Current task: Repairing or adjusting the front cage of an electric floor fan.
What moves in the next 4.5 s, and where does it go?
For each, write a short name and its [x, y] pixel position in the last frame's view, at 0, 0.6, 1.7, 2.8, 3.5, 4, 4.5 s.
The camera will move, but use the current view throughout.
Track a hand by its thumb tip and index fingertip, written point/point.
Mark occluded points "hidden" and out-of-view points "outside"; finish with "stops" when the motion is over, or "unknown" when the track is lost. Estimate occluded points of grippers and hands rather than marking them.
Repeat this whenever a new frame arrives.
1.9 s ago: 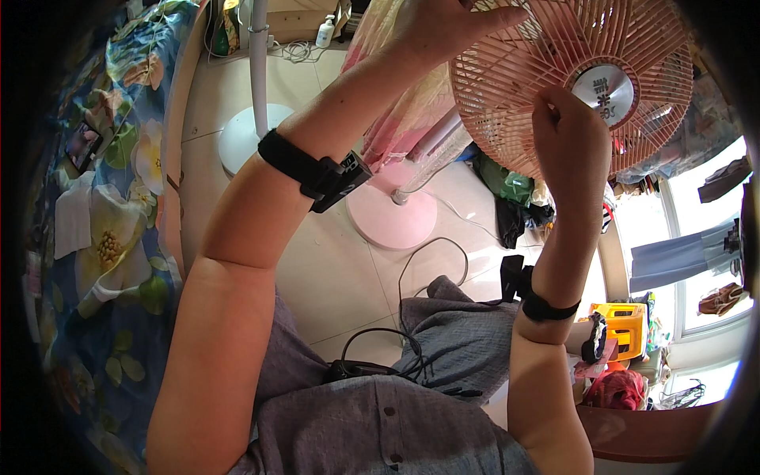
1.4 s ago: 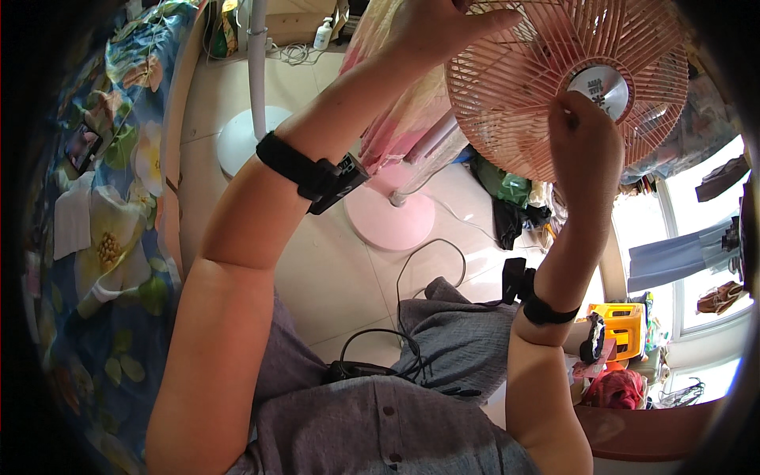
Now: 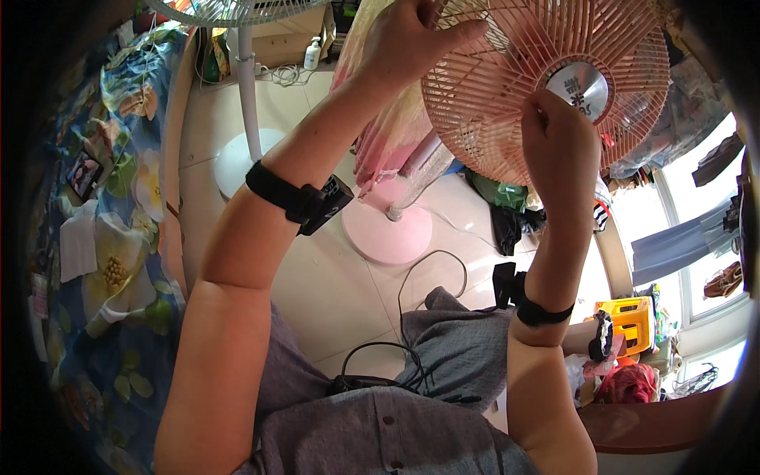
thin cotton swab: hidden hidden hidden [536, 74] [529, 69] [526, 73] [519, 74]
left hand: [480, 23]/[433, 26] [480, 25]/[431, 25] [467, 35]/[432, 21] [455, 35]/[428, 22] [466, 31]/[424, 26] [466, 31]/[425, 26] [474, 38]/[426, 30]
right hand: [534, 105]/[534, 110] [548, 101]/[545, 108] [556, 86]/[555, 90] [549, 92]/[549, 89] [543, 91]/[543, 83] [539, 96]/[542, 92] [540, 88]/[536, 89]

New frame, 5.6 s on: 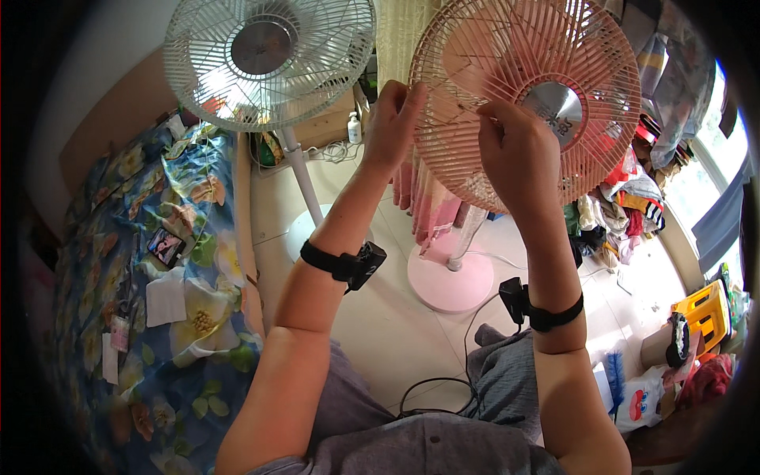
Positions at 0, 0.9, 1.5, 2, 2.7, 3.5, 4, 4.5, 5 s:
thin cotton swab: [468, 109] [444, 192] [443, 181] [478, 171] [429, 168] [489, 161] [485, 151] [466, 150] [484, 145]
left hand: [420, 85]/[412, 104] [413, 102]/[403, 116] [409, 145]/[414, 118] [414, 144]/[418, 116] [419, 146]/[423, 118] [447, 145]/[430, 123] [454, 147]/[434, 126] [452, 151]/[429, 126] [451, 157]/[430, 124]
right hand: [488, 116]/[490, 117] [444, 203]/[449, 206] [459, 184]/[448, 186] [479, 182]/[470, 183] [458, 168]/[450, 166] [504, 163]/[497, 164] [499, 159]/[499, 155] [481, 158]/[480, 153] [500, 149]/[504, 151]

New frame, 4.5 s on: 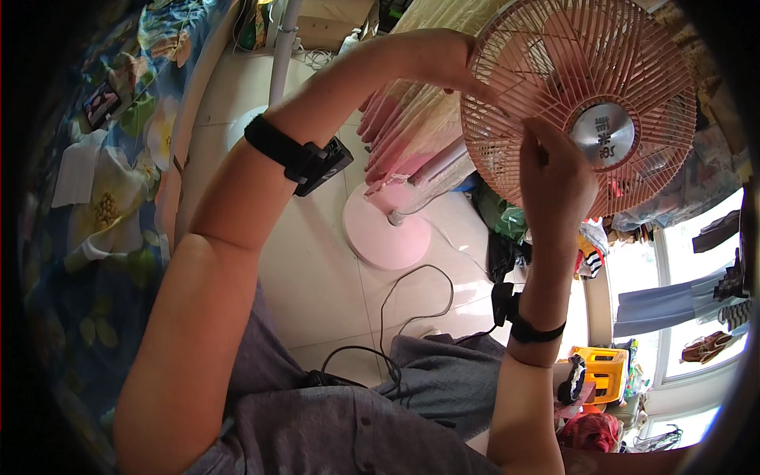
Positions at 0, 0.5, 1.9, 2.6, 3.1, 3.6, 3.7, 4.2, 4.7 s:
thin cotton swab: [514, 118] [531, 124] [545, 138] [540, 134] [538, 135] hidden hidden hidden hidden
right hand: [527, 134]/[527, 129] [546, 137]/[547, 142] [555, 149]/[556, 150] [549, 140]/[552, 138] [547, 142]/[548, 139] [537, 137]/[538, 129] [540, 138]/[543, 130] [550, 146]/[551, 138] [525, 149]/[527, 137]

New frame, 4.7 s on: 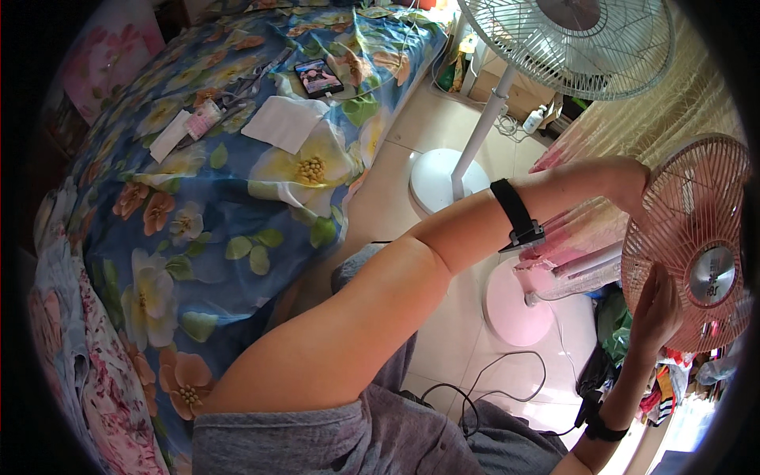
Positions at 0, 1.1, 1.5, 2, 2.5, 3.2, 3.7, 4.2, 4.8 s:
thin cotton swab: hidden hidden hidden [629, 259] [626, 248] [623, 243] [636, 263] [633, 265] [629, 272]
right hand: [657, 272]/[661, 263] [666, 274]/[670, 267] [655, 278]/[660, 268] [626, 281]/[633, 267] [621, 271]/[629, 258] [616, 269]/[625, 253] [627, 279]/[637, 266] [627, 279]/[637, 271] [623, 284]/[631, 277]

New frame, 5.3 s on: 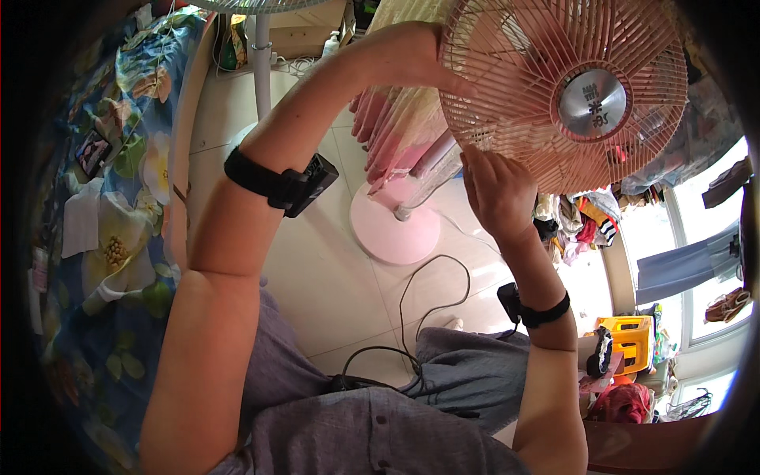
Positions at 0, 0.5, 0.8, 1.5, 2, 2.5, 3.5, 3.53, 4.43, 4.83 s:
thin cotton swab: [462, 142] [536, 131] [507, 137] [522, 136] [556, 128] [551, 123] [544, 131] [547, 133] [486, 139] [480, 155]
left hand: [467, 93]/[460, 61] [470, 91]/[456, 56] [471, 87]/[462, 59] [470, 86]/[460, 57] [468, 87]/[457, 56] [466, 89]/[446, 54] unknown
right hand: [471, 162]/[473, 152] [533, 141]/[536, 136] [512, 146]/[515, 139] [523, 147]/[525, 136] [558, 136]/[563, 133] [556, 132]/[559, 127] [544, 146]/[547, 139] [548, 147]/[551, 140] [489, 167]/[489, 148] [493, 174]/[491, 158]

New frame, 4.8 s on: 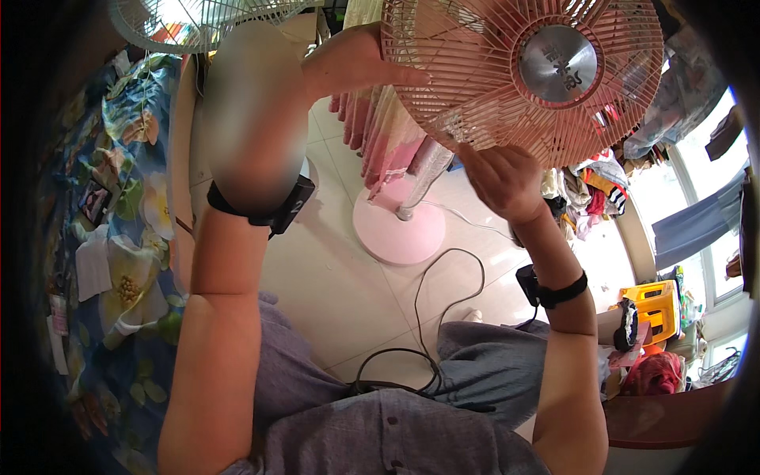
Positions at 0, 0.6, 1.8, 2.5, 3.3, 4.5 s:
thin cotton swab: [455, 142] hidden [501, 110] [463, 138] [447, 154] [478, 143]
left hand: [421, 81]/[412, 53] [442, 93]/[407, 59] [431, 80]/[425, 62] [429, 78]/[423, 59] [432, 86]/[424, 72] [413, 116]/[412, 111]
right hand: [472, 159]/[465, 143] [502, 143]/[499, 125] [501, 131]/[501, 120] [471, 162]/[468, 140] [457, 178]/[455, 166] [472, 158]/[467, 172]

